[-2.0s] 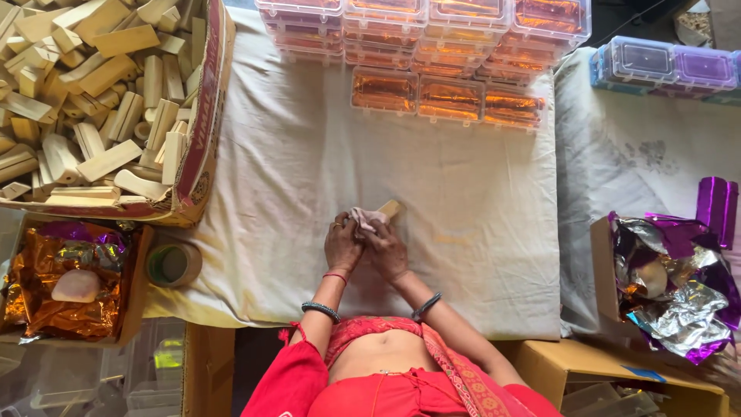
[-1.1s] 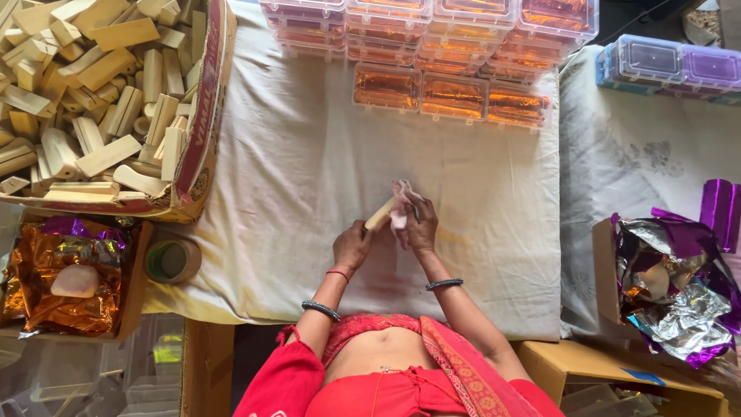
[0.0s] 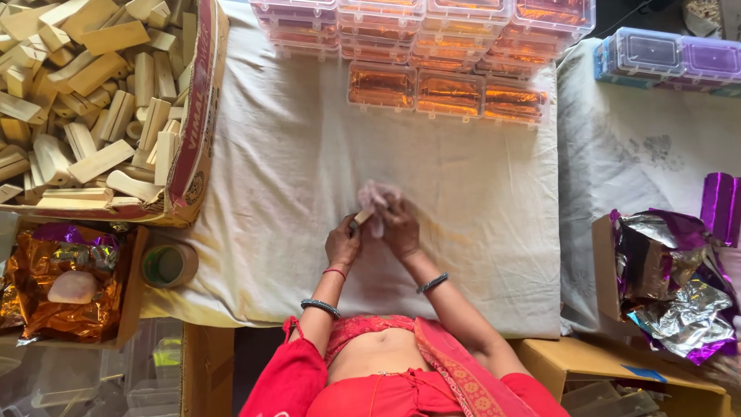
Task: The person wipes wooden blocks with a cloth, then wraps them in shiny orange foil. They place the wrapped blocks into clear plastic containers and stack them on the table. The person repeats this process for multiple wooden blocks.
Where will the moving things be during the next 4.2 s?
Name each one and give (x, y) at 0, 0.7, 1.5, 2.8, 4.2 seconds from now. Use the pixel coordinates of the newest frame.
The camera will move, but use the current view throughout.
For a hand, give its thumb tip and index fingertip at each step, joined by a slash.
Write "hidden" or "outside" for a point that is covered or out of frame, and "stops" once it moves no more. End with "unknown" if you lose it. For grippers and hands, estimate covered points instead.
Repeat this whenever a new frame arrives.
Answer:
pale pink cloth: (376, 203) (396, 188) (382, 190) (354, 199) (361, 227)
wooden block: (365, 214) (370, 202) (372, 207) (362, 199) (379, 215)
left hand: (359, 225)/(357, 214) (364, 227)/(342, 212) (377, 230)/(360, 219) (353, 211)/(360, 216) (358, 220)/(373, 218)
right hand: (373, 217)/(368, 201) (403, 196)/(398, 180) (387, 201)/(383, 185) (354, 209)/(351, 196) (362, 243)/(359, 224)

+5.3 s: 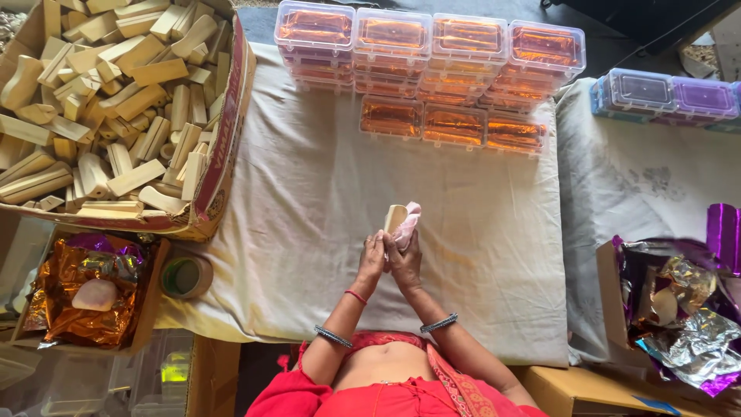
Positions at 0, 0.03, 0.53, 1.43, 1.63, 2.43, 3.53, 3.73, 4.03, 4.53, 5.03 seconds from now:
pale pink cloth: (406, 227) (407, 227) (377, 237) (387, 205) (396, 201) (382, 222) (387, 227) (390, 222) (397, 214) (384, 257) (392, 221)
wooden block: (394, 221) (393, 221) (372, 214) (382, 226) (389, 225) (375, 242) (377, 236) (385, 260) (393, 243) (364, 232) (391, 264)
left hand: (379, 230)/(390, 237) (379, 230)/(389, 236) (360, 225)/(381, 219) (370, 224)/(381, 244) (384, 228)/(393, 242) (362, 227)/(383, 216) (370, 224)/(383, 221) (384, 231)/(393, 237) (391, 230)/(398, 244) (349, 224)/(367, 227) (388, 235)/(402, 248)
right hand: (389, 234)/(405, 221) (387, 234)/(403, 223) (382, 252)/(380, 231) (385, 211)/(379, 198) (399, 196)/(389, 191) (375, 240)/(383, 226) (380, 238)/(391, 218) (390, 210)/(388, 205) (401, 208)/(395, 213) (389, 270)/(388, 251) (391, 222)/(385, 216)

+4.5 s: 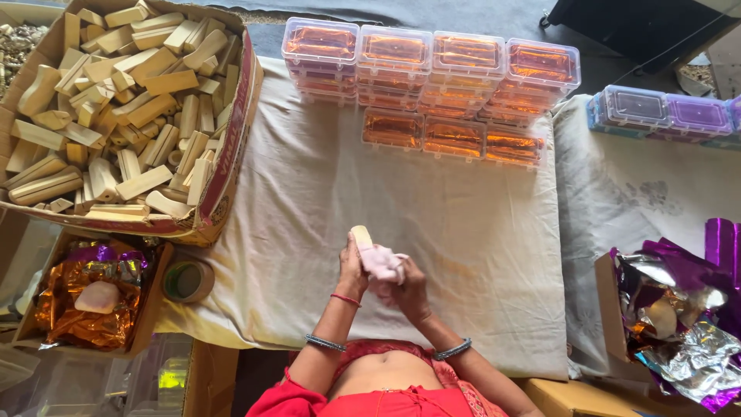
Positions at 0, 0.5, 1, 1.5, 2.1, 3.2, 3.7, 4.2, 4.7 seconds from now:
pale pink cloth: (382, 266) (390, 230) (366, 264) (408, 249) (420, 259) (423, 289) (406, 289) (407, 286) (392, 283)
wooden block: (362, 241) (388, 272) (365, 243) (384, 274) (378, 245) (473, 222) (465, 221) stops
wooden block: (144, 183) (144, 183) (144, 183) (144, 183) (144, 183) (144, 183) (153, 176) (135, 153) (352, 230)
left hand: (348, 233)/(366, 236) (386, 243)/(400, 257) (365, 238)/(374, 249) (387, 246)/(396, 268) (367, 245)/(387, 249) (252, 237)/(258, 231) (147, 187)/(133, 159) (146, 178)/(130, 174) (352, 243)/(346, 231)
right hand: (387, 278)/(386, 259) (389, 231)/(383, 225) (370, 281)/(370, 253) (397, 248)/(400, 239) (426, 253)/(424, 244) (463, 240)/(484, 221) (392, 303)/(399, 279) (402, 295)/(403, 273) (379, 299)/(386, 273)

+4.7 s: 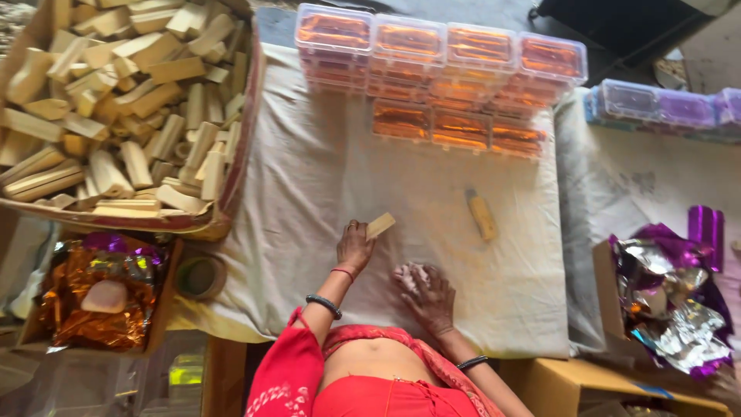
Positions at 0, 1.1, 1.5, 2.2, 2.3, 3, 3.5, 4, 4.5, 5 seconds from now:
pale pink cloth: (412, 278) (388, 231) (399, 223) (384, 239) (386, 253) (389, 218) (408, 243) (414, 218) (400, 230) (423, 230)
wooden block: (377, 227) (382, 235) (384, 238) (393, 229) (393, 231) (386, 234) (390, 230) (407, 240) (393, 245) (406, 247)
left hand: (375, 239)/(368, 227) (382, 249)/(375, 238) (382, 252)/(375, 241) (383, 250)/(375, 230) (378, 257)/(381, 230) (377, 240)/(386, 253) (380, 233)/(389, 243) (405, 229)/(412, 241) (393, 225)/(402, 219) (402, 231)/(413, 238)
right hand: (406, 295)/(414, 270) (386, 241)/(389, 224) (396, 229)/(396, 218) (393, 247)/(393, 232) (388, 257)/(384, 244) (391, 218)/(387, 204) (408, 248)/(409, 232) (418, 198)/(422, 194) (399, 233)/(404, 214) (446, 207)/(431, 207)

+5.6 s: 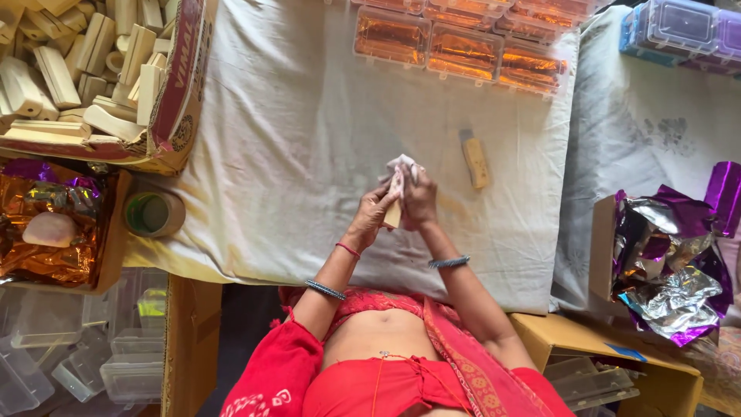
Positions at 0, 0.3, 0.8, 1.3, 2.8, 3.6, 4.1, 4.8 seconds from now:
pale pink cloth: (401, 175) (392, 175) (403, 202) (394, 181) (384, 214) (392, 183) (383, 228) (457, 222)
wooden block: (394, 207) (382, 197) (374, 194) (382, 208) (371, 186) (375, 192) (354, 175) (403, 175)
left hand: (397, 191)/(403, 181) (381, 176)/(389, 176) (368, 176)/(382, 184) (378, 179)/(392, 198) (366, 176)/(366, 175) (374, 181)/(385, 182) (349, 169)/(356, 163) (391, 188)/(386, 182)
right hand: (401, 166)/(397, 163) (393, 170)/(390, 156) (397, 204)/(401, 193) (387, 176)/(384, 169) (381, 203)/(389, 194) (378, 186)/(382, 163) (376, 220)/(378, 206) (404, 197)/(414, 174)

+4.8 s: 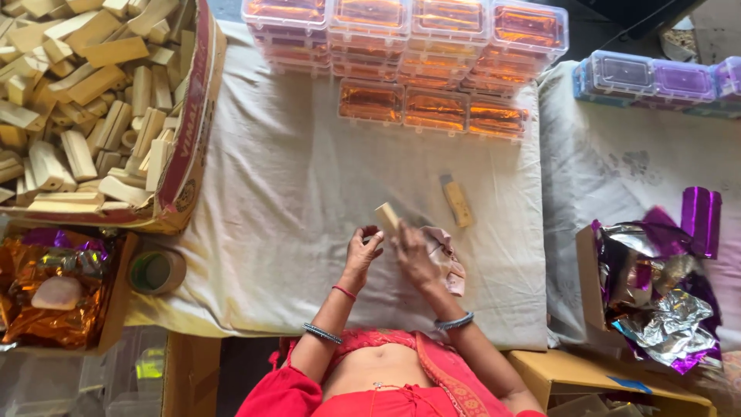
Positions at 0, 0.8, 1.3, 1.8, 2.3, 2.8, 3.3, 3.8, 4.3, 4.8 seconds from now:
pale pink cloth: (445, 259) (430, 256) (431, 246) (429, 249) (425, 247) (426, 249) (427, 249) (444, 262) stops
wooden block: (390, 220) (446, 200) stops
orange and silver foil sheet: hidden hidden hidden (64, 305) (56, 303) (29, 312) (116, 237) (367, 215) (364, 223) (362, 229)
left hand: (381, 233)/(377, 228) (349, 268)/(351, 265) (77, 334)/(84, 328) (41, 333)/(41, 337) (58, 324)/(41, 333) outside (168, 257)/(164, 243) (386, 254)/(395, 243) (390, 281)/(381, 265) (383, 299)/(379, 276)
right hand: (393, 240)/(400, 219) (406, 258)/(413, 239) (421, 241)/(426, 232) (423, 245)/(429, 237) (424, 242)/(429, 237) (424, 243)/(428, 236) (425, 244)/(429, 234) (425, 245)/(432, 233) (414, 238)/(413, 222) (361, 239)/(354, 217)

